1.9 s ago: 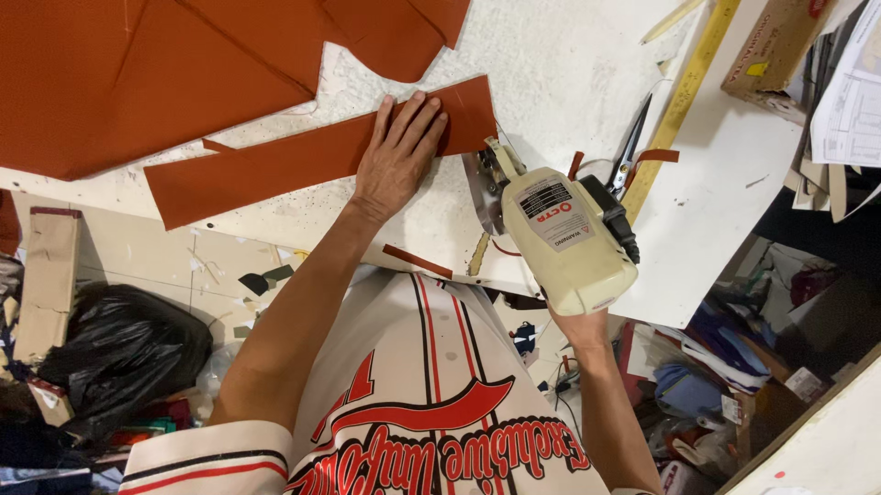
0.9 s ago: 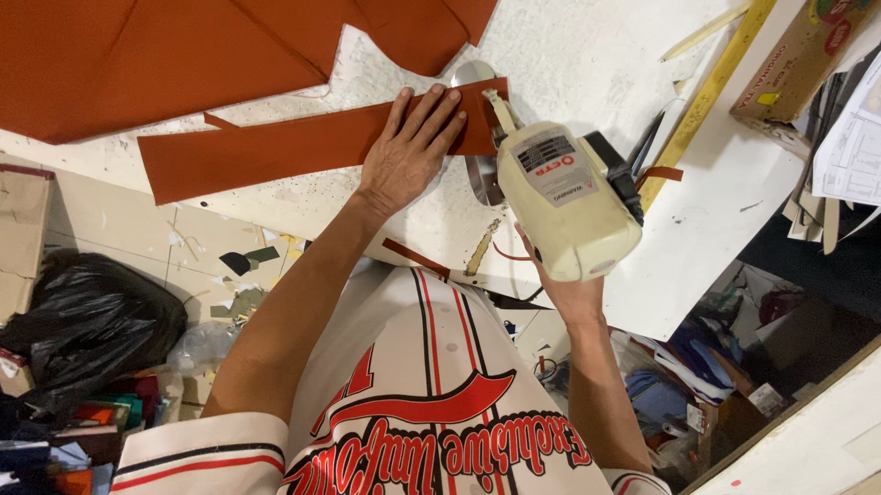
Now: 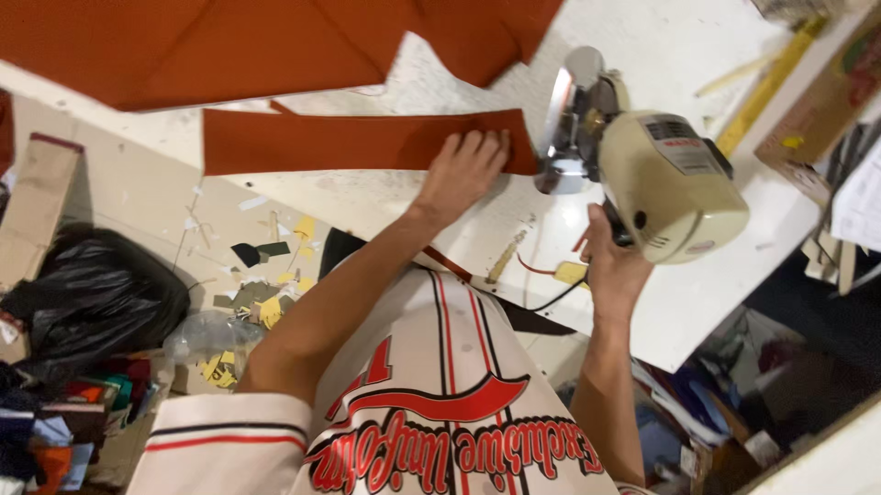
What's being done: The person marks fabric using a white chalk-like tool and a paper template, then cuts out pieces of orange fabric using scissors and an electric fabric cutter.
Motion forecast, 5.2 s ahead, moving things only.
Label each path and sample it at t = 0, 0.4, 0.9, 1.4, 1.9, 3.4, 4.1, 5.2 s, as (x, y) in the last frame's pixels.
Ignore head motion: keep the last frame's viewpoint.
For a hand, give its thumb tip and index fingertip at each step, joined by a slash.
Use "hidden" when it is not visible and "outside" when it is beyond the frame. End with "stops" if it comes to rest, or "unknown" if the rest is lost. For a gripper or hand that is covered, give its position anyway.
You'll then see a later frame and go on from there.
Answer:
cream electric fabric cutter: (658, 179) (658, 167) (645, 171) (614, 219) (607, 240) (615, 225) (641, 248) (678, 181)
long orange fabric strip: (365, 143) (328, 142) (312, 141) (351, 99) outside outside stops
large orange fabric sheet: (248, 44) (248, 44) (248, 44) (248, 44) (248, 44) (248, 44) outside outside
left hand: (479, 167)/(499, 136) (384, 166)/(368, 144) (268, 154)/(233, 143) (344, 92)/(342, 69) outside (508, 148)/(513, 143) (514, 107)/(520, 71) (427, 17)/outside
right hand: (592, 211)/(602, 213) (593, 202)/(604, 204) (583, 198)/(595, 203) (560, 227)/(565, 238) (571, 255)/(588, 243) (570, 242)/(585, 236) (589, 267)/(603, 258) (625, 214)/(650, 196)

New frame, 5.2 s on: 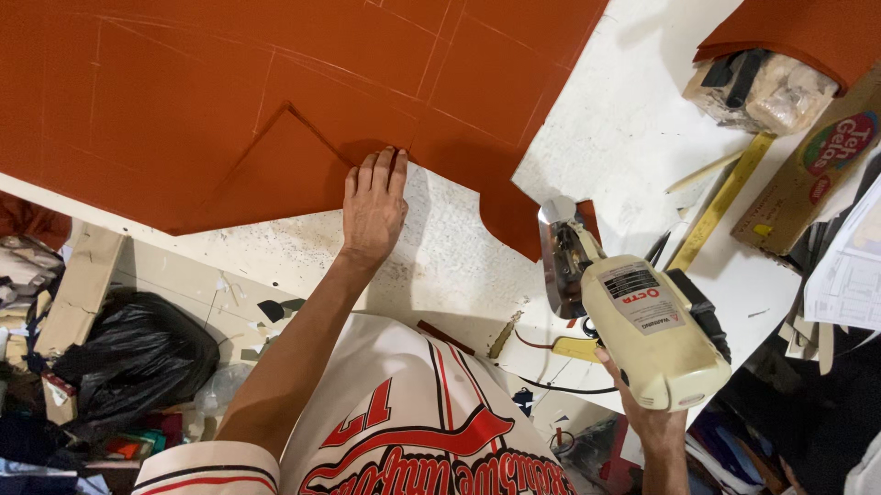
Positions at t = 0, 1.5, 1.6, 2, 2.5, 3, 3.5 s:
cream electric fabric cutter: (647, 325) (712, 239) (701, 273) (625, 426) (511, 418) (510, 416) (499, 357)
large orange fabric sheet: (268, 96) outside outside (295, 76) (291, 146) (293, 149) (301, 157)
right hand: (601, 357)/(623, 340) (622, 227)/(630, 221) (611, 264)/(619, 257) (560, 408)/(569, 401) (481, 440)/(487, 429) (473, 432)/(480, 417) (473, 393)/(474, 365)

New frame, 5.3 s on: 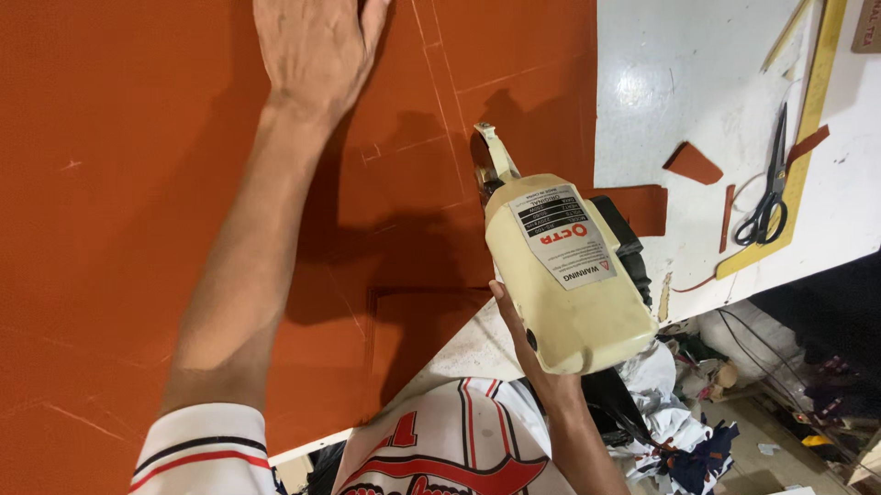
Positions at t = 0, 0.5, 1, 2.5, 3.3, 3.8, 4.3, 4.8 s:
cream electric fabric cutter: (564, 268) (563, 241) (563, 180) outside outside outside (521, 161) (556, 355)
large orange fabric sheet: (179, 234) (179, 234) (179, 234) (179, 234) (179, 234) (179, 234) (179, 234) (157, 243)
right hand: (521, 310)/(508, 280) (486, 269)/(504, 253) (468, 220)/(489, 221) outside outside outside (470, 212)/(470, 193) (527, 379)/(530, 361)

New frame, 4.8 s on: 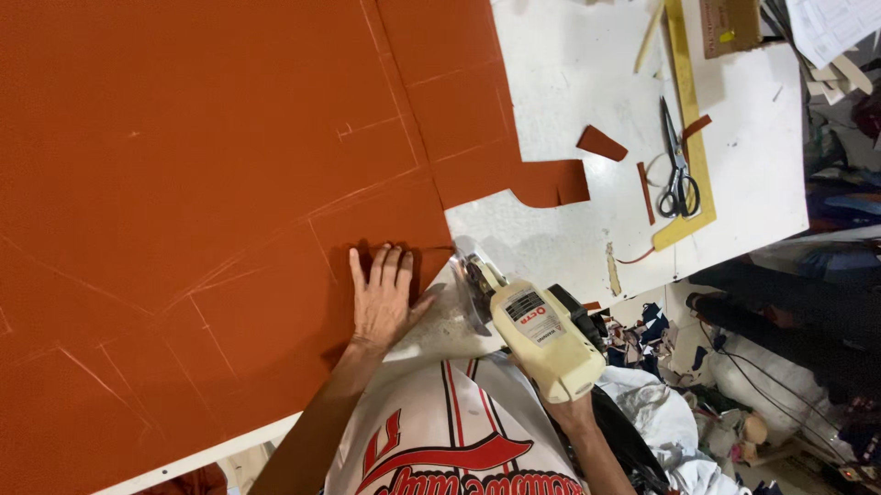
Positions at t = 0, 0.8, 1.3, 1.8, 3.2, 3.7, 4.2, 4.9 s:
cream electric fabric cutter: (542, 334) (706, 307) (676, 153) (712, 119) (726, 92) (685, 97) (643, 98) (565, 110)
large orange fabric sheet: (200, 220) (347, 312) stops
wide orange fabric panel: (454, 96) (415, 142) (436, 134) (451, 138) (482, 128) (470, 118) (456, 111) (445, 96)
left hand: (427, 291)/(404, 257) (460, 256)/(446, 235) (539, 227)/(492, 209) (533, 218)/(509, 206) (519, 204)/(465, 202) stops
right hand: (520, 363)/(520, 344) (710, 350)/(715, 322) (730, 174)/(715, 142) (759, 127)/(737, 90) (728, 105)/(699, 70) (670, 124)/(641, 88) (635, 127)/(605, 91) (589, 143)/(560, 109)

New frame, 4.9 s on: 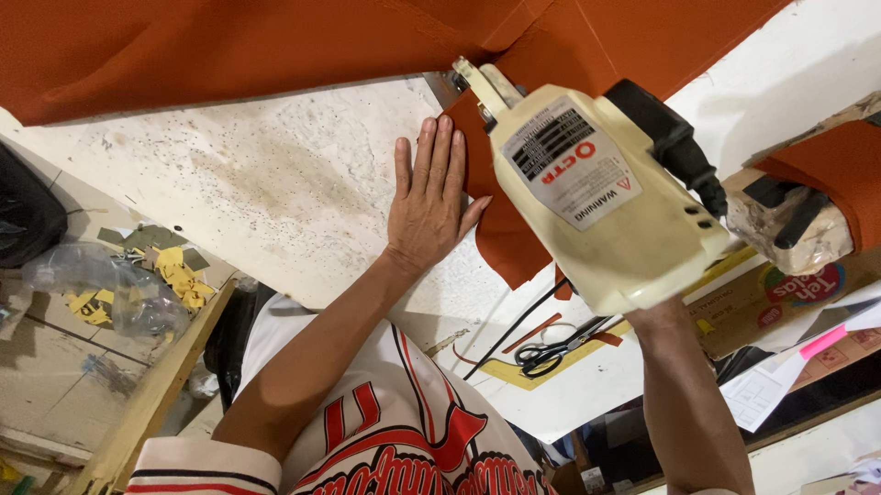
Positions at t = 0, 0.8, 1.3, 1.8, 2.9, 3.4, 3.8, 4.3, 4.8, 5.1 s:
cream electric fabric cutter: (599, 193) (665, 310) (689, 311) (675, 324) (664, 277) (656, 248) (644, 216) (628, 180) (598, 149) (628, 237)
wide orange fabric panel: (633, 39) (633, 39) (612, 64) (636, 86) (606, 77) (608, 55) (624, 34) (596, 95) stops
curved orange fabric offcut: (502, 206) (431, 196) (365, 163) stops
left hand: (486, 198)/(455, 138) (362, 180)/(383, 159) (541, 161)/(561, 125) (516, 186)/(533, 166) (489, 163)/(492, 98) (491, 163)/(490, 93) (489, 162)/(488, 90) (491, 161)/(488, 90) (481, 149)/(487, 92) (481, 148)/(489, 95)
right hand: (579, 232)/(595, 186) (682, 348)/(689, 306) (697, 329)/(671, 294) (668, 341)/(689, 311) (640, 282)/(657, 247) (634, 255)/(653, 221) (625, 228)/(645, 194) (617, 210)/(636, 175) (593, 210)/(611, 178) (616, 267)/(634, 244)

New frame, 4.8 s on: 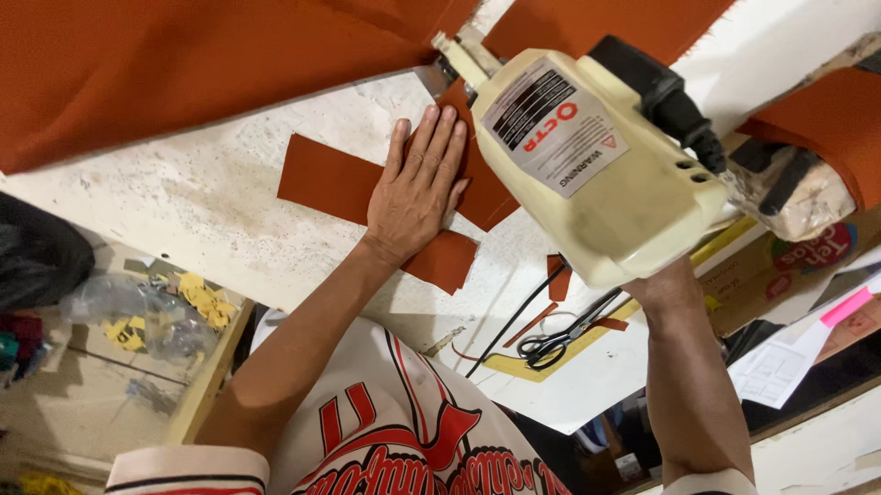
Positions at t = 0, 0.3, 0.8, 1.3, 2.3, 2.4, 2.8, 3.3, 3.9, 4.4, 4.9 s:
cream electric fabric cutter: (589, 162) (636, 245) (592, 341) (498, 371) (459, 336) (460, 336) (468, 326) (487, 312) (507, 287) (532, 276) (536, 312)
wide orange fabric panel: (613, 21) (613, 21) (613, 21) (613, 21) (613, 21) (613, 21) (613, 21) (613, 21) (613, 21) (613, 21) (595, 65)
curved orange fabric offcut: (358, 193) (358, 193) (330, 213) stops
square orange fabric piece: (475, 165) (484, 162) (485, 167) (490, 166) (464, 184) (464, 184) (463, 179) (461, 174) (459, 181) (457, 186) (464, 207)
left hand: (464, 179)/(459, 125) (463, 178)/(462, 128) (405, 253)/(423, 240) (443, 189)/(468, 181) (449, 200)/(496, 171) stops
right hand: (589, 227)/(606, 190) (625, 277)/(644, 250) (546, 350)/(567, 334) (457, 374)/(468, 365) (431, 357)/(437, 343) (432, 357)/(437, 342) (437, 351)/(442, 335) (439, 327)/(451, 309) (485, 313)/(476, 287) (481, 290)/(493, 278) (489, 309)/(491, 304)

